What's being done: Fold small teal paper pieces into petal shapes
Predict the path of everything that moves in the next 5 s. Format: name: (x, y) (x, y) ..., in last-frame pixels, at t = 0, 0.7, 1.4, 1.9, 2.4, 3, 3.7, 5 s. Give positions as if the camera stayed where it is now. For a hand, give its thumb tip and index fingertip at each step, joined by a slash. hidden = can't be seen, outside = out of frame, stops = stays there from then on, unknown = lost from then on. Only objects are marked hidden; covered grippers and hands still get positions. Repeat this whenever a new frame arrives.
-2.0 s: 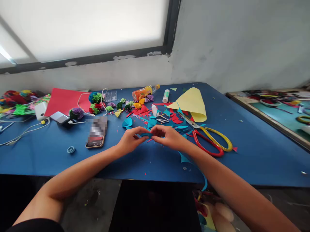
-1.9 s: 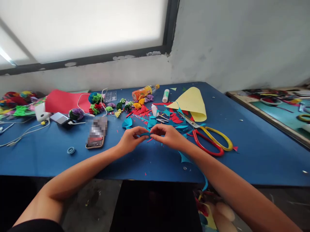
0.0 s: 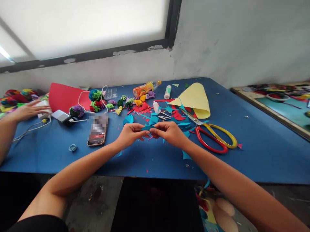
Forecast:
small teal paper piece: (148, 128) (149, 126) (145, 128) (148, 130) (148, 132) (147, 132) (145, 146) (145, 138)
left hand: (151, 132)/(148, 131) (148, 128)/(149, 126) (145, 132)/(145, 123) (148, 130)/(147, 129) (145, 129)/(146, 128) (147, 130)/(148, 130) (144, 142)/(145, 143) (143, 140)/(145, 138)
right hand: (149, 130)/(152, 134) (150, 128)/(149, 127) (147, 130)/(147, 128) (147, 134)/(150, 135) (152, 134)/(147, 131) (149, 134)/(148, 130) (148, 140)/(145, 141) (150, 137)/(149, 139)

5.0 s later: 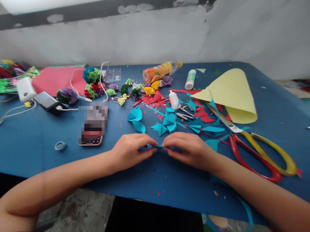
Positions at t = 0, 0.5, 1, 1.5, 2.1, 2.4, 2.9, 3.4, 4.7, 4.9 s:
small teal paper piece: (158, 147) (154, 155) (154, 155) (154, 154) (154, 154) (154, 155) (154, 154) (156, 154) (156, 148) (158, 142)
left hand: (155, 149)/(157, 146) (151, 148)/(154, 149) (151, 148)/(154, 149) (148, 153)/(151, 151) (148, 151)/(147, 151) (149, 149)/(150, 148) (153, 148)/(154, 147) (156, 149)/(156, 149) (153, 148)/(153, 151) (155, 145)/(157, 143)
right hand: (166, 147)/(163, 149) (163, 148)/(157, 149) (162, 148)/(157, 148) (164, 149)/(158, 149) (162, 148)/(159, 148) (160, 146)/(159, 147) (162, 145)/(159, 146) (162, 145)/(159, 147) (160, 148)/(157, 150) (162, 139)/(160, 143)

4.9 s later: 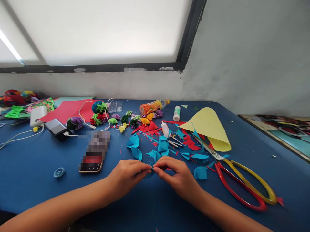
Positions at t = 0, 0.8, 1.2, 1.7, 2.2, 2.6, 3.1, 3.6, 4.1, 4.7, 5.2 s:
small teal paper piece: (152, 168) (151, 171) (152, 170) (153, 173) (148, 174) (145, 185) (148, 171) (151, 189) (152, 192) stops
left hand: (149, 170)/(151, 169) (148, 171)/(147, 171) (149, 170)/(151, 165) (150, 172)/(150, 171) (151, 181)/(142, 179) (151, 188)/(138, 187) (149, 170)/(146, 162) (148, 189)/(152, 170) (149, 191)/(149, 183) (149, 187)/(149, 186) (149, 196)/(148, 188)
right hand: (155, 165)/(153, 169) (154, 168)/(154, 171) (156, 168)/(154, 169) (156, 171)/(153, 171) (153, 178)/(149, 179) (149, 187)/(145, 190) (153, 172)/(151, 173) (152, 175)/(148, 174) (154, 182)/(150, 183) (155, 183)/(153, 185) (157, 184)/(153, 186)

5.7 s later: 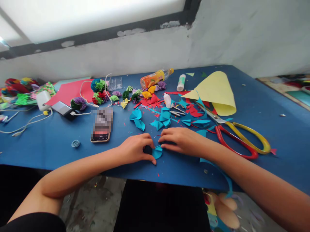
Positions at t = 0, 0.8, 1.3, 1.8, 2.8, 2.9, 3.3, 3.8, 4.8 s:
small teal paper piece: (157, 152) (154, 143) (155, 142) (155, 137) (156, 140) (155, 140) (157, 137) (157, 138) (157, 141)
left hand: (157, 164)/(154, 149) (155, 142)/(155, 144) (155, 142)/(154, 144) (152, 136)/(153, 137) (153, 142)/(158, 139) (152, 140)/(157, 137) (152, 139)/(157, 134) (153, 141)/(156, 137) (152, 143)/(155, 140)
right hand: (162, 144)/(159, 143) (156, 141)/(155, 143) (157, 140)/(155, 143) (157, 136)/(157, 136) (159, 139)/(158, 139) (159, 139)/(158, 138) (161, 135)/(159, 137) (161, 138)/(158, 139) (161, 140)/(159, 142)

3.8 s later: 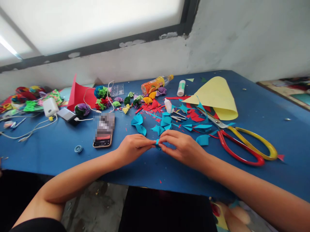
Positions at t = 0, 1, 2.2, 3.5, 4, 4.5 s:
left hand: (154, 146)/(157, 143) (153, 148)/(156, 145) (155, 150)/(158, 147) (156, 150)/(152, 150) (159, 155)/(157, 138) (157, 143)/(155, 136)
right hand: (162, 143)/(159, 144) (161, 145)/(160, 148) (161, 147)/(159, 148) (159, 148)/(155, 149) (160, 147)/(155, 142) (163, 145)/(156, 145)

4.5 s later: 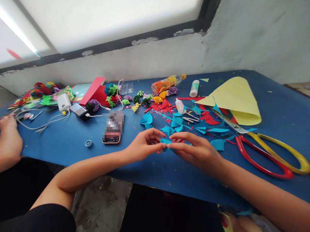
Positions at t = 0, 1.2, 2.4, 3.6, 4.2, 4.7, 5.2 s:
small teal paper piece: (166, 143) (163, 155) (162, 155) (164, 149) (166, 145) (165, 146) (165, 148)
left hand: (168, 144)/(165, 138) (160, 151)/(160, 151) (162, 153)/(151, 157) (163, 148)/(163, 149) (166, 146)/(165, 145) (163, 146)/(162, 146) (165, 151)/(163, 150)
right hand: (175, 147)/(168, 146) (165, 150)/(162, 151) (168, 149)/(168, 150) (168, 146)/(166, 147) (170, 144)/(166, 144) (169, 145)/(166, 145) (169, 148)/(164, 150)

